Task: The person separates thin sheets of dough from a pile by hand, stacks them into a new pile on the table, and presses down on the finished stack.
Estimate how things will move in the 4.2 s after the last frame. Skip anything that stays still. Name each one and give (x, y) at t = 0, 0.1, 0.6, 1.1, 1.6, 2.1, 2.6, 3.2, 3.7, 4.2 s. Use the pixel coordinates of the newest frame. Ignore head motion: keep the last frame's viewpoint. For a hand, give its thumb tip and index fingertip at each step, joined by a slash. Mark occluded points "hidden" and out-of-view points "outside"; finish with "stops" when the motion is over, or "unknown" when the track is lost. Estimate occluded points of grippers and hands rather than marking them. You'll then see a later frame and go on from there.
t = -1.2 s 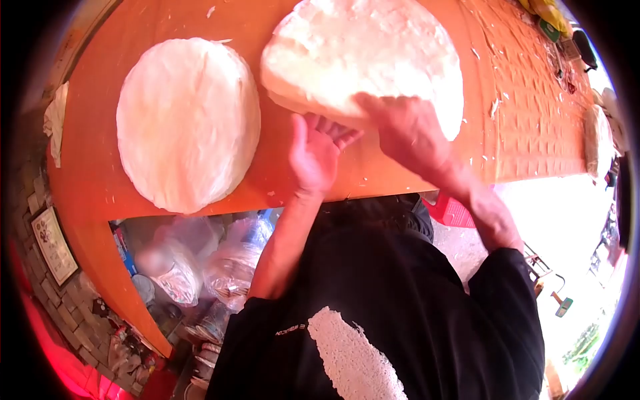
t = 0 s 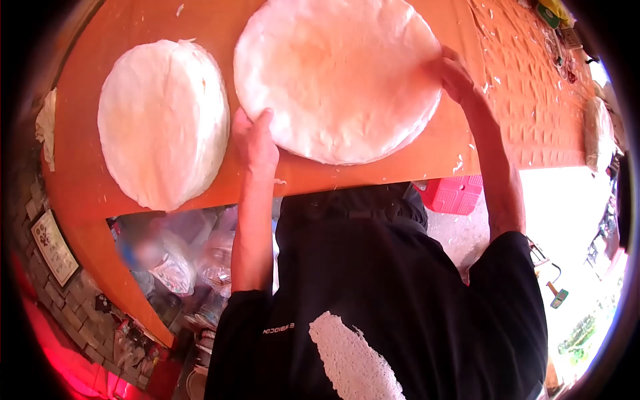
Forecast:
round stack of white dough sheets: (338, 76) (339, 77) (269, 46) (150, 141) (157, 145) (159, 144) (164, 127) (137, 151) (142, 149) (149, 143)
left hand: (270, 108)/(263, 95) (268, 110)/(260, 97) (154, 116)/(150, 100) (127, 191)/(124, 183) (131, 187)/(131, 177) (135, 183)/(136, 174) (133, 184)/(136, 176) (132, 184)/(128, 181) (133, 186)/(129, 182) (138, 194)/(136, 192)
right hand: (430, 61)/(420, 50) (430, 57)/(421, 51) outside (170, 88)/(181, 74) (166, 83)/(174, 64) (177, 81)/(185, 54) (215, 78)/(227, 62) (103, 118)/(106, 98) (114, 114)/(114, 99) (111, 93)/(117, 78)

